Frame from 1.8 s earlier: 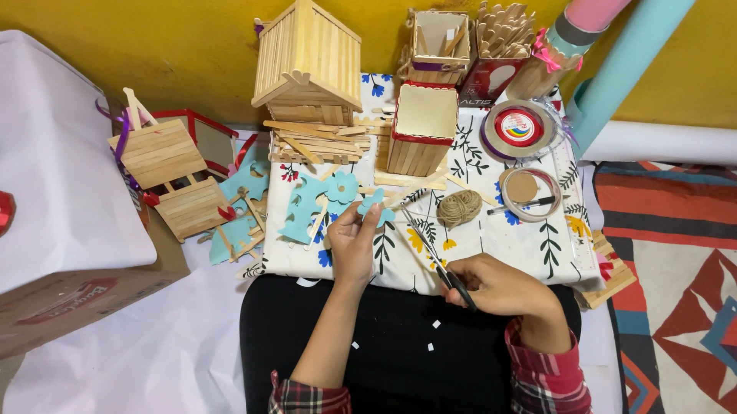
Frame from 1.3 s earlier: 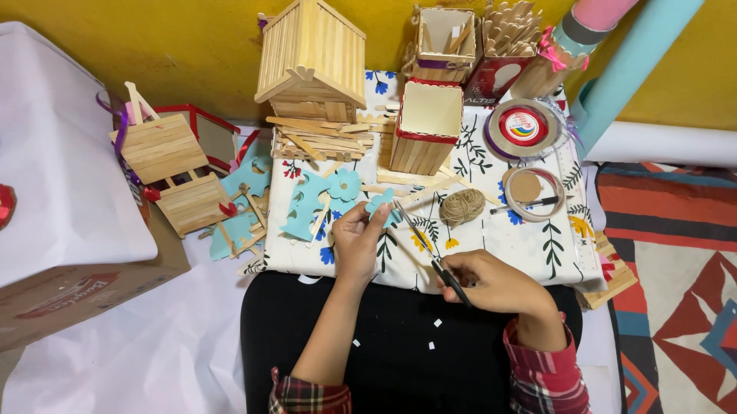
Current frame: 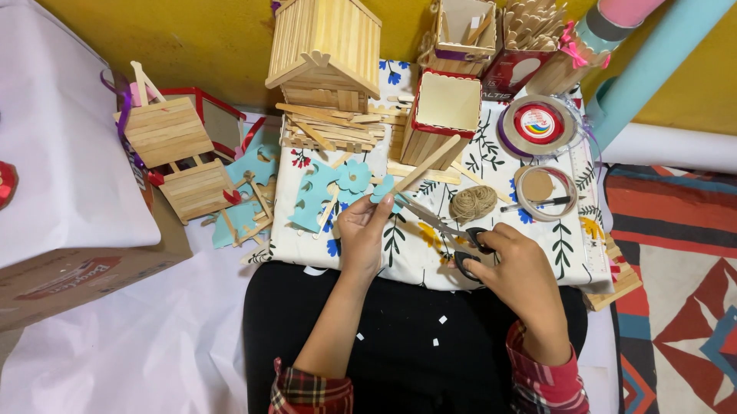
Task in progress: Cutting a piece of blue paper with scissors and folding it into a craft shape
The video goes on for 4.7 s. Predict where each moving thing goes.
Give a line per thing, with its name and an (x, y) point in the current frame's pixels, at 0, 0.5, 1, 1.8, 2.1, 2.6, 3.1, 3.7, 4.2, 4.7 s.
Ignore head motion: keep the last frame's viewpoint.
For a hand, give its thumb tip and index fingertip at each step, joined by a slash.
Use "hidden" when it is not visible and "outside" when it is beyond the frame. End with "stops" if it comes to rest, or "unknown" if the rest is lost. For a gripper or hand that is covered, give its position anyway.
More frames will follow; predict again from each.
black-handled scissors: (454, 233) (443, 241) (444, 242) (470, 236) (478, 239) (503, 244) stops
blue paper flower on a popsicle stick: (398, 189) (398, 188) (399, 189) (371, 193) (363, 190) (404, 202) (414, 202) stops
left hand: (393, 198)/(392, 197) (395, 201)/(390, 192) (395, 202)/(390, 193) (370, 196)/(373, 194) (355, 196)/(354, 193) (394, 202)/(395, 213) (404, 204)/(404, 219) (410, 207)/(410, 204) (408, 205)/(403, 198) (409, 204)/(400, 201)
right hand: (466, 260)/(477, 245) (462, 275)/(468, 269) (462, 275)/(472, 276) (489, 271)/(497, 266) (507, 260)/(505, 243) (415, 212)/(413, 208) (429, 206)/(426, 208) (423, 211)/(420, 208) (425, 209)/(426, 212) (413, 214)/(417, 205)

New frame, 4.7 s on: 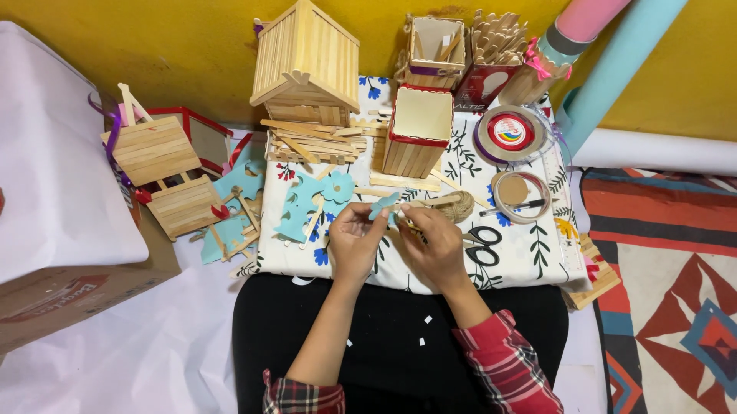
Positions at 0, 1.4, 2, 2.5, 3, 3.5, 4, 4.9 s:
blue paper flower on a popsicle stick: (395, 207) (342, 209) (388, 212) (391, 211) (394, 212) (395, 212) (386, 215) (400, 201)
left hand: (391, 211)/(383, 208) (328, 213)/(313, 204) (382, 207)/(381, 201) (390, 213)/(391, 212) (388, 212)/(392, 213) (391, 213)/(394, 212) (389, 208)/(383, 211) (371, 210)/(374, 188)
right hand: (395, 220)/(397, 211) (433, 204)/(437, 211) (402, 230)/(400, 222) (400, 233)/(395, 232) (398, 228)/(397, 214) (397, 226)/(399, 212) (396, 236)/(395, 235) (403, 226)/(397, 214)

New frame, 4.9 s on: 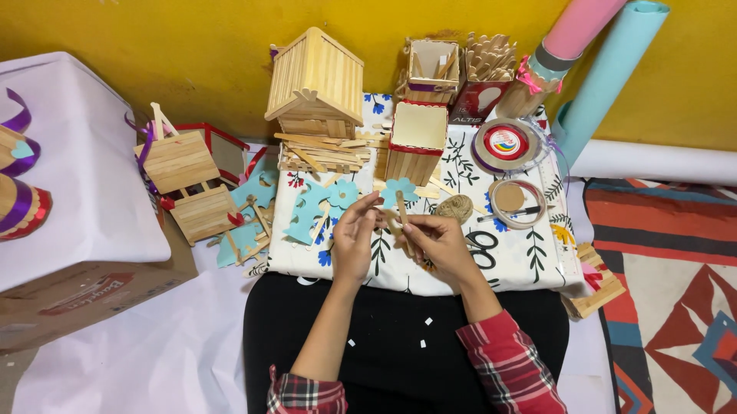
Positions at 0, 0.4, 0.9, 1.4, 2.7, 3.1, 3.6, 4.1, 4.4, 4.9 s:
blue paper flower on a popsicle stick: (402, 205) (395, 208) (401, 204) (401, 204) (442, 193) (421, 201) (427, 201) (444, 198) (442, 191) (437, 193)
blue paper flower with a center hole on a popsicle stick: (337, 199) (337, 199) (337, 199) (337, 199) (371, 205) (392, 213) (408, 203) (386, 194) (391, 195) (397, 197)
left hand: (375, 212)/(378, 193) (393, 204)/(392, 190) (400, 193)/(400, 175) (392, 207)/(384, 190) (357, 197)/(351, 170) (383, 199)/(379, 176) (413, 241)/(405, 224) (402, 227)/(400, 225) (406, 231)/(403, 227) (406, 235)/(404, 225)
right hand: (405, 228)/(399, 217) (403, 231)/(398, 221) (407, 228)/(402, 219) (408, 226)/(402, 216) (432, 208)/(422, 215) (405, 229)/(404, 216) (406, 223)/(405, 223) (422, 212)/(416, 209) stops

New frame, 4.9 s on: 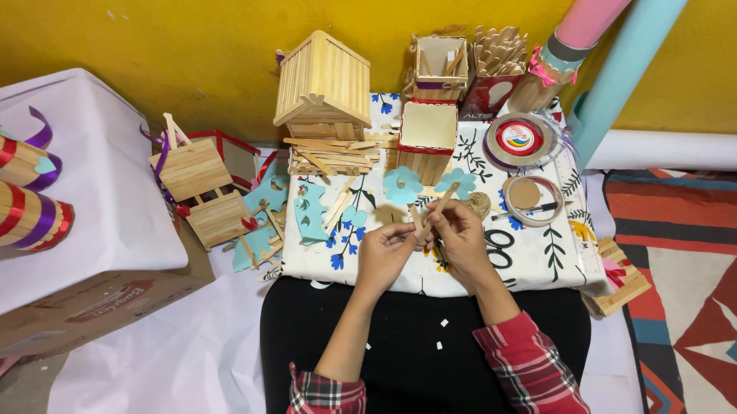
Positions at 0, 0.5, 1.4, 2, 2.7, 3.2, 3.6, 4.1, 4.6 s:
blue paper flower on a popsicle stick: (449, 193) (443, 191) (447, 188) (445, 189) (445, 188) (459, 205) (460, 217) (441, 229) (431, 236)
blue paper flower with a center hole on a popsicle stick: (408, 198) (408, 193) (406, 205) (404, 200) (405, 188) (418, 199) stops
right hand: (434, 211)/(430, 207) (427, 216)/(424, 204) (427, 219)/(426, 219) (418, 230)/(423, 233) (425, 221)/(419, 223) (484, 207)/(485, 191) (472, 196)/(478, 179) (438, 191)/(432, 189) (429, 192)/(425, 192)

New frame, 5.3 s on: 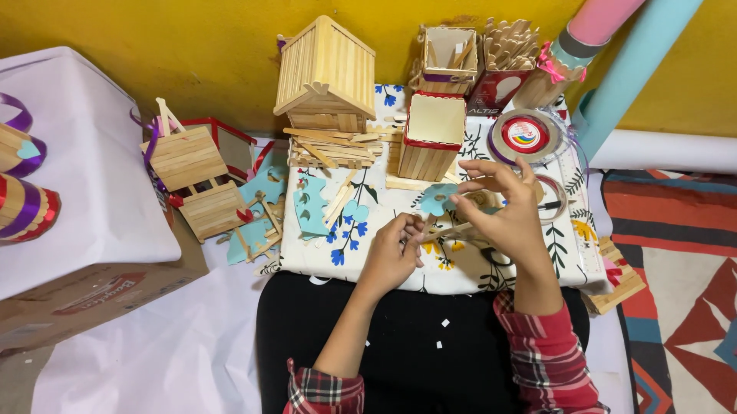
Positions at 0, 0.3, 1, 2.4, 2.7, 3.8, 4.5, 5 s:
blue paper flower on a popsicle stick: (451, 231) (453, 234) (455, 236) (487, 204) (545, 125) (429, 109) stops
blue paper flower with a center hole on a popsicle stick: (434, 207) (440, 210) (444, 211) (406, 186) (401, 185) (404, 186) (444, 193) (465, 200)
left hand: (421, 233)/(424, 227) (423, 236)/(426, 228) (425, 239)/(429, 230) (407, 224)/(406, 215) (408, 225)/(405, 214) (410, 226)/(409, 215) (415, 224)/(426, 214) (434, 242)/(419, 211)
right hand: (451, 199)/(460, 166) (450, 202)/(454, 177) (457, 198)/(457, 196) (497, 207)/(496, 193) (553, 128)/(550, 109) (439, 100)/(431, 73) (463, 187)/(460, 166) (481, 198)/(483, 176)

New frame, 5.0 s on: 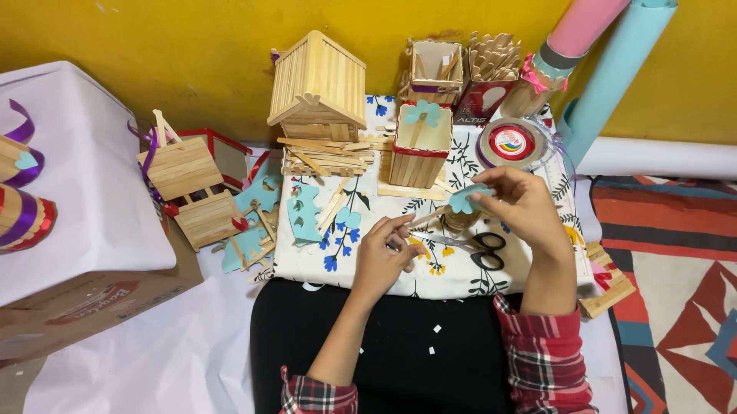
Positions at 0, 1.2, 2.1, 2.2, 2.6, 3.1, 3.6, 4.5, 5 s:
blue paper flower with a center hole on a popsicle stick: (457, 205) (437, 130) stops
left hand: (427, 247)/(413, 216) (413, 234)/(418, 228) (413, 234)/(418, 229) (413, 235)/(418, 229) (412, 235)/(419, 229) (406, 232)/(413, 225) (320, 185)/(298, 161) (362, 169)/(366, 165) (362, 157)/(369, 153)
right hand: (472, 203)/(474, 182) (449, 126)/(444, 114) (451, 123)/(447, 105) (452, 123)/(448, 106) (445, 117)/(451, 103) (412, 242)/(426, 253) (416, 244)/(429, 254) stops

